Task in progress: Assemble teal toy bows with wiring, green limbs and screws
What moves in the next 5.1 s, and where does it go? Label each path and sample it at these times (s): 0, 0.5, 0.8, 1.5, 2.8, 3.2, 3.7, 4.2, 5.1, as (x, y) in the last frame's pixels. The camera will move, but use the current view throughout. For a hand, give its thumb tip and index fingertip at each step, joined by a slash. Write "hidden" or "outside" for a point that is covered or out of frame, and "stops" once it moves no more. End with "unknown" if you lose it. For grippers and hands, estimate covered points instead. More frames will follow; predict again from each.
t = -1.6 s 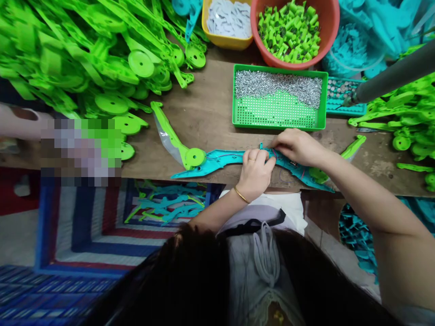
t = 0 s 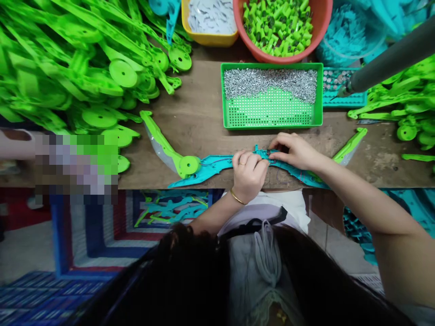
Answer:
left hand: (267, 164)/(269, 163) (268, 166)/(274, 160) (271, 167)/(275, 160) (272, 168)/(276, 160) (273, 165)/(277, 157) stops
right hand: (269, 156)/(271, 152) (282, 155)/(284, 154) (275, 170)/(280, 165) (280, 159)/(276, 157) (302, 173)/(299, 173) (295, 159)/(294, 159) (281, 162)/(278, 158) (283, 157)/(283, 157) (281, 158)/(281, 158)

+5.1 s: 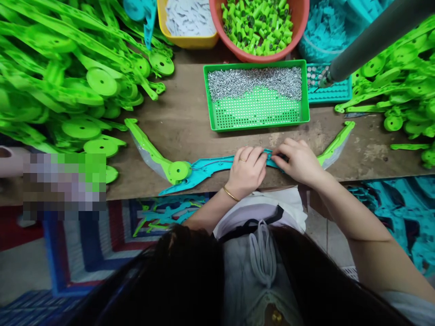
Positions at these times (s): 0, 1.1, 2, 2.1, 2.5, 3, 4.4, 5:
left hand: (265, 164)/(268, 155) (264, 164)/(267, 157) (271, 161)/(273, 157) (271, 161)/(273, 157) (267, 164)/(273, 157) (271, 163)/(274, 157) (272, 162)/(272, 157) (277, 157)/(278, 157)
right hand: (272, 156)/(273, 156) (292, 158)/(288, 154) (285, 167)/(281, 166) (287, 167)/(282, 166) (281, 160)/(281, 160) (277, 162)/(274, 162) (289, 157)/(291, 158) (306, 163)/(300, 160)

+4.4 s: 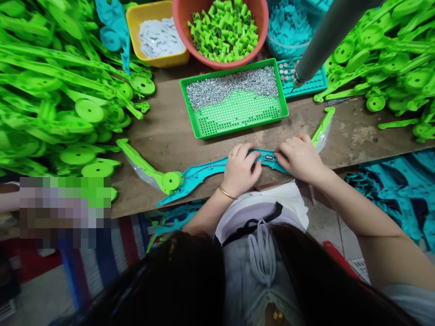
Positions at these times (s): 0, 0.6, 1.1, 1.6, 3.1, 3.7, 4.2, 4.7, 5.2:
left hand: (260, 160)/(261, 155) (264, 154)/(265, 154) (267, 159)/(274, 150) (274, 158)/(274, 158) (274, 155)/(274, 156) (273, 155)/(274, 157) (262, 155)/(267, 155) (265, 158)/(272, 151) (275, 164)/(278, 159)
right hand: (276, 153)/(279, 153) (291, 157)/(287, 154) (281, 161)/(277, 160) (282, 161)/(278, 157) (279, 163)/(279, 162) (274, 162)/(274, 161) (275, 162)/(274, 162) (278, 159)/(278, 159) (281, 161)/(279, 162)

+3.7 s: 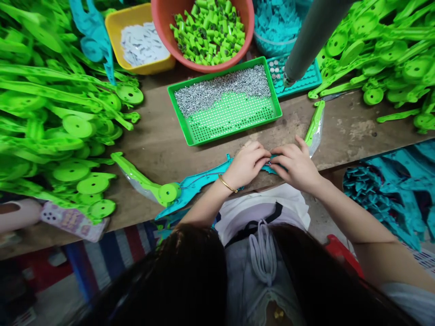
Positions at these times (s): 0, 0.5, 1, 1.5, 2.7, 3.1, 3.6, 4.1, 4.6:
left hand: (269, 158)/(271, 159) (258, 159)/(263, 158) (261, 161)/(268, 154) (272, 167)/(275, 162) (273, 159)/(268, 161) (270, 170)/(271, 164) (268, 174)/(270, 164) (258, 173)/(260, 159) (256, 168)/(260, 165)
right hand: (271, 165)/(270, 163) (272, 165)/(271, 164) (274, 161)/(275, 161) (278, 164)/(276, 164) (275, 163)/(273, 163) (275, 164)/(274, 165) (274, 165)/(272, 165) (285, 167)/(283, 165) (267, 167)/(269, 164)

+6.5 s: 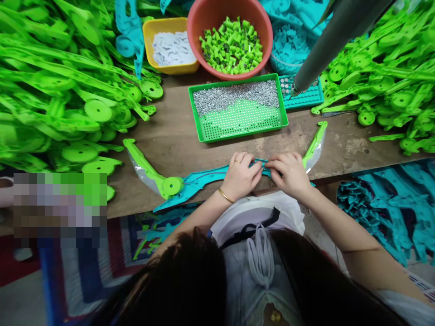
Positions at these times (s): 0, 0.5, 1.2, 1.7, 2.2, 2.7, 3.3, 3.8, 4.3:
left hand: (262, 169)/(261, 167) (268, 175)/(262, 168) (270, 177)/(262, 167) (267, 171)/(260, 162) (253, 165)/(255, 159) (248, 171)/(252, 162) (251, 170)/(252, 160) (240, 170)/(241, 158) (258, 176)/(256, 159)
right hand: (271, 168)/(265, 167) (278, 169)/(269, 164) (274, 169)/(272, 165) (273, 171)/(269, 162) (282, 167)/(280, 160) (284, 163)/(282, 159) (286, 162)/(282, 158) (296, 164)/(289, 155) (288, 169)/(287, 156)

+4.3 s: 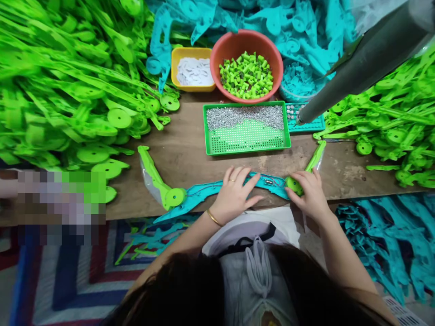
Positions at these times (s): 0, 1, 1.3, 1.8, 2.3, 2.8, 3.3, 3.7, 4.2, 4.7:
teal bow cover shell: hidden hidden hidden hidden hidden outside outside outside (116, 79) (77, 64)
small green plastic piece: hidden hidden hidden hidden hidden hidden hidden hidden (238, 85) (192, 166)
left hand: (259, 193)/(258, 176) (280, 196)/(277, 191) (288, 187)/(286, 187) (286, 189)/(288, 190) (239, 151)/(242, 145) (216, 34)/outside outside (62, 144)/(63, 140) (72, 159)/(149, 130) (138, 174)/(151, 134)
right hand: (288, 188)/(288, 175) (291, 192)/(288, 177) (291, 192)/(289, 177) (291, 191)/(288, 176) (292, 194)/(292, 177) (288, 173)/(279, 169) (236, 115)/(233, 116) (235, 90)/(235, 86) (234, 88)/(237, 83) (186, 167)/(203, 168)

